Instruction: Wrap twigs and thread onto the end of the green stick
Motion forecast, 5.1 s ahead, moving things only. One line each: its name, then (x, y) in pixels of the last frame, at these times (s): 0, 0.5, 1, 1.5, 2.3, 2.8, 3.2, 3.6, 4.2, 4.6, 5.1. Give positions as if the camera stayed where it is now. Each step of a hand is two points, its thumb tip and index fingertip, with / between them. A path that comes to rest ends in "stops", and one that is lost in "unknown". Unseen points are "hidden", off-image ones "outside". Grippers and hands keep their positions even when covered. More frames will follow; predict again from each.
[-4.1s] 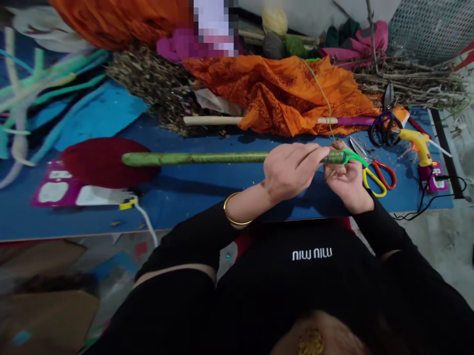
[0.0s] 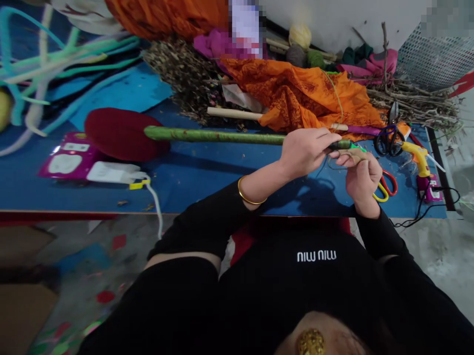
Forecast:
left hand: (332, 146)/(340, 139) (332, 148)/(339, 141) (328, 151)/(335, 144) (327, 154)/(334, 147) (326, 157)/(334, 149) (326, 158)/(333, 150) (327, 158)/(336, 147) (327, 155)/(335, 148) (329, 148)/(338, 137) (329, 147)/(335, 139) (330, 150)/(333, 143)
right hand: (363, 163)/(343, 170) (351, 161)/(338, 175) (341, 170)/(328, 182) (363, 159)/(350, 165) (350, 134)/(343, 144) (364, 139)/(349, 147) (351, 135)/(341, 144) (370, 136)/(364, 147) (343, 161)/(350, 172) (345, 177)/(336, 186) (332, 174)/(325, 186)

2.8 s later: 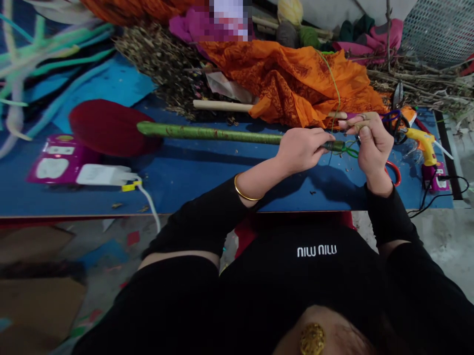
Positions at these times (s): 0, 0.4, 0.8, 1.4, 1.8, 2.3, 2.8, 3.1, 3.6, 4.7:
green wrapped stick with loop end: (244, 136) (244, 137) (243, 137) (239, 131) (239, 132) (238, 135) (234, 132) (237, 135) (245, 139) (235, 133)
thin green thread: (339, 108) (338, 107) (336, 107) (339, 101) (335, 103) (335, 108) (338, 120) (333, 113) (334, 108) (339, 115)
left hand: (324, 149)/(331, 140) (324, 149)/(334, 137) (325, 146)/(334, 138) (326, 139)/(336, 125) (327, 137)/(333, 128) (328, 140)/(331, 132) (322, 136)/(328, 129) (322, 142)/(328, 133) (326, 151)/(334, 145) (323, 137)/(331, 128)
right hand: (363, 126)/(348, 137) (349, 123)/(340, 134) (370, 122)/(364, 136) (343, 152)/(350, 163) (343, 170)/(335, 180) (329, 167)/(322, 180) (355, 179)/(346, 186) (352, 157)/(342, 165) (338, 106)/(330, 114) (370, 147)/(375, 153)

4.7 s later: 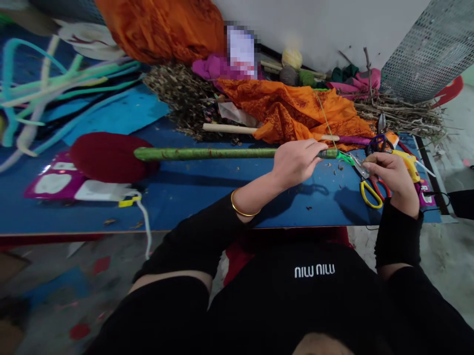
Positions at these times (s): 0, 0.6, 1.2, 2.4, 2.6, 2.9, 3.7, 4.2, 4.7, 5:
green wrapped stick with loop end: (238, 153) (239, 157) (249, 125) (249, 115) (252, 117) (254, 120) (250, 125) (252, 129) (252, 128) (252, 125)
thin green thread: (332, 138) (345, 143) (363, 115) (335, 104) (334, 109) (330, 116) (339, 110) (335, 100) (334, 97) (361, 109)
left hand: (318, 157)/(325, 149) (324, 160)/(328, 152) (319, 124)/(326, 112) (324, 109)/(332, 99) (326, 112)/(334, 101) (328, 116)/(333, 107) (322, 121)/(329, 111) (324, 127)/(328, 116) (327, 126)/(336, 117) (327, 122)/(334, 111)
right hand: (360, 166)/(365, 170) (365, 127)/(365, 134) (397, 109)/(385, 125) (356, 102)/(341, 130) (351, 110)/(336, 138) (333, 125)/(322, 144) (351, 119)/(336, 131) (343, 107)/(337, 126) (344, 106)/(340, 125) (397, 80)/(385, 105)

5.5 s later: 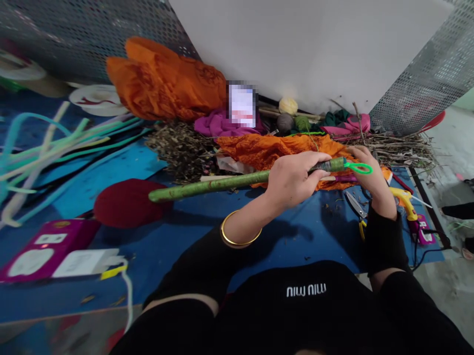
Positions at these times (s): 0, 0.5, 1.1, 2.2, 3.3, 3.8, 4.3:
thin green thread: (337, 153) (335, 173) (334, 173) (335, 164) (333, 158) (328, 159) (329, 158)
left hand: (324, 169)/(330, 159) (322, 164)/(329, 152) (322, 165)/(327, 156) (318, 167)/(324, 161) (330, 173)/(332, 167) (327, 173)/(331, 170) (325, 175)/(329, 174)
right hand: (344, 161)/(342, 156) (335, 180)/(337, 191) (351, 171)/(342, 190) (347, 171)/(335, 178) (336, 162)/(334, 175) stops

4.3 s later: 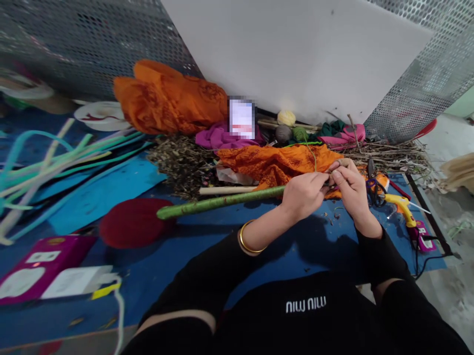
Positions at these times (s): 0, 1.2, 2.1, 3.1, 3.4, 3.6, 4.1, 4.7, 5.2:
green wrapped stick with loop end: (252, 195) (250, 195) (243, 189) (252, 184) (254, 185) (254, 186) (251, 188) (257, 193) (255, 189)
thin green thread: (326, 168) (329, 162) (334, 186) (324, 188) (325, 187) (339, 184) (336, 176) (333, 170) (352, 168)
left hand: (323, 183)/(327, 182) (326, 183)/(330, 176) (315, 173)/(321, 165) (318, 176)/(325, 166) (318, 178)/(326, 168) (317, 178)/(327, 169) (317, 181)/(325, 174) (327, 185)/(336, 177) (322, 180)/(332, 171)
right hand: (332, 171)/(329, 186) (343, 164)/(339, 156) (341, 205)/(326, 205) (317, 206)/(317, 214) (327, 204)/(321, 209) (352, 186)/(339, 193) (344, 181)/(336, 190) (343, 166)/(342, 183) (375, 159)/(373, 174)

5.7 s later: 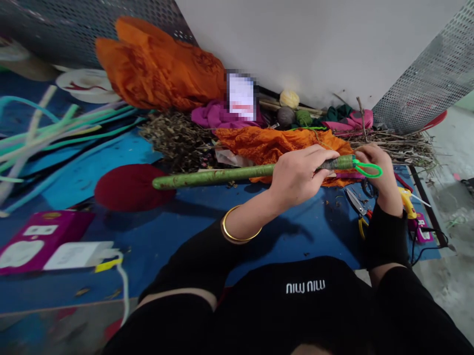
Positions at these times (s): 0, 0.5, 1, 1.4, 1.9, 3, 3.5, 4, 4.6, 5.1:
thin green thread: (342, 149) (337, 172) (341, 171) (340, 174) (350, 170) (341, 155) (356, 151) (375, 168) (393, 155) (388, 142)
right hand: (356, 151)/(355, 154) (336, 178)/(337, 189) (366, 181)/(350, 197) (346, 187)/(337, 202) (370, 180)/(352, 185) (347, 159)/(344, 173) (373, 141)/(374, 155) (394, 180)/(387, 191) (442, 172)/(427, 180) (430, 169)/(418, 165)

